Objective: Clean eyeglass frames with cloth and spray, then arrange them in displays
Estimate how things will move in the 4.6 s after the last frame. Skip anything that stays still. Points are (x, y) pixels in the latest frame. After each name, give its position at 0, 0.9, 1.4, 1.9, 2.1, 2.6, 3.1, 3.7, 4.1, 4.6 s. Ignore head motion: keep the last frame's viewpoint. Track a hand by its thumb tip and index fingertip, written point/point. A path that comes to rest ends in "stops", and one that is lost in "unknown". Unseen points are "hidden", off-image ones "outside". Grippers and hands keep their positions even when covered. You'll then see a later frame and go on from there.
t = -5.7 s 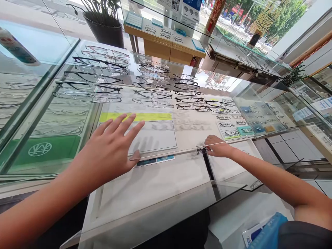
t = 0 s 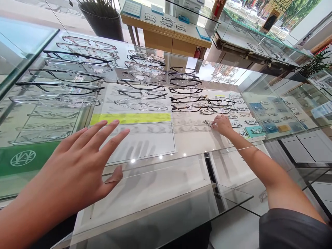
bunch of dark thin-rimmed eyeglasses: (220, 107) (220, 107) (220, 107) (220, 107) (220, 107) (224, 106) (237, 179) (216, 139) (213, 136) (213, 134)

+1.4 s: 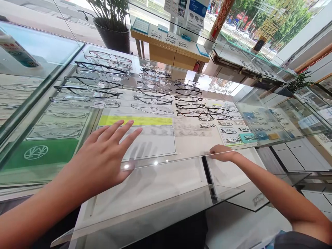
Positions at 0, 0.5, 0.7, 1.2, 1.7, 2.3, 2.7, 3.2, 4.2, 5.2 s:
bunch of dark thin-rimmed eyeglasses: (218, 113) (218, 113) (218, 113) (219, 113) (230, 172) (212, 143) (210, 140) stops
right hand: (211, 157)/(215, 160) (221, 115)/(220, 114) (221, 116)/(219, 111) (223, 117)/(221, 116) (241, 173)/(240, 171) (217, 143)/(215, 144) (214, 142)/(213, 141) (215, 139)/(210, 137) (216, 142)/(214, 142) (193, 85)/(195, 85)

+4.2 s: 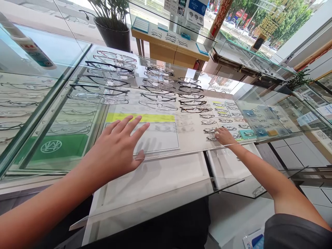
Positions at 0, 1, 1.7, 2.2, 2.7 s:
bunch of dark-rimmed eyeglasses: (189, 82) (189, 82) (183, 78) (188, 82) (194, 178)
right hand: (217, 138)/(215, 139) (194, 82)/(196, 83) (190, 84)/(190, 82) (200, 89)/(202, 86) (211, 176)/(208, 175)

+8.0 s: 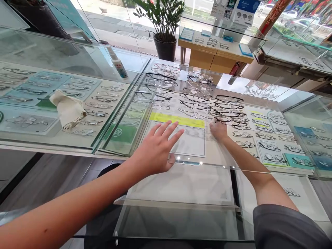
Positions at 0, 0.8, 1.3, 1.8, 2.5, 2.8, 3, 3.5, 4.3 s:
bunch of black eyeglasses: (229, 103) (229, 103) (229, 103) (229, 103) (229, 103) (226, 101) (226, 101) (230, 98) (218, 188)
left hand: (171, 154)/(182, 132) (172, 155)/(183, 131) (173, 155)/(182, 131) (174, 163)/(184, 132) stops
right hand: (210, 126)/(213, 121) (211, 123)/(217, 120) (207, 130)/(207, 122) (204, 225)/(216, 229) (229, 104)/(230, 101) (229, 104)/(229, 102) (230, 104)/(228, 103) (233, 101)/(235, 103) (230, 194)/(231, 194)

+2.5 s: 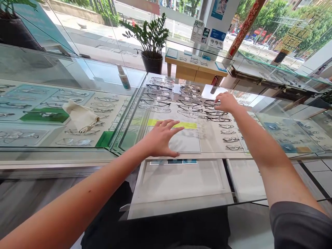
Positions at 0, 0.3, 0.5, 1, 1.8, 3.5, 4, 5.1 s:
bunch of black eyeglasses: (213, 105) (213, 105) (212, 104) (215, 101) (215, 171) (208, 125) stops
right hand: (215, 107)/(215, 105) (215, 107)/(214, 106) (216, 107)/(214, 106) (217, 104)/(219, 105) (225, 174)/(226, 174) (210, 128)/(208, 126) (210, 130)/(210, 130) (206, 129)/(206, 124)

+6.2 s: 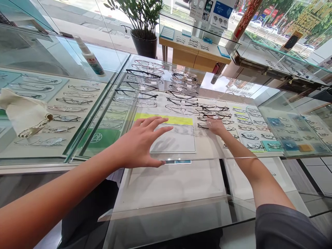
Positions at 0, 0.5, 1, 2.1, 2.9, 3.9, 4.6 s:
bunch of black eyeglasses: (215, 112) (215, 112) (215, 112) (215, 110) (223, 186) (207, 137) (208, 139)
right hand: (207, 123)/(207, 121) (209, 125)/(208, 127) (203, 144)/(198, 143) (217, 115)/(213, 104) (237, 193)/(234, 190) (211, 140)/(210, 140) (214, 144)/(213, 144)

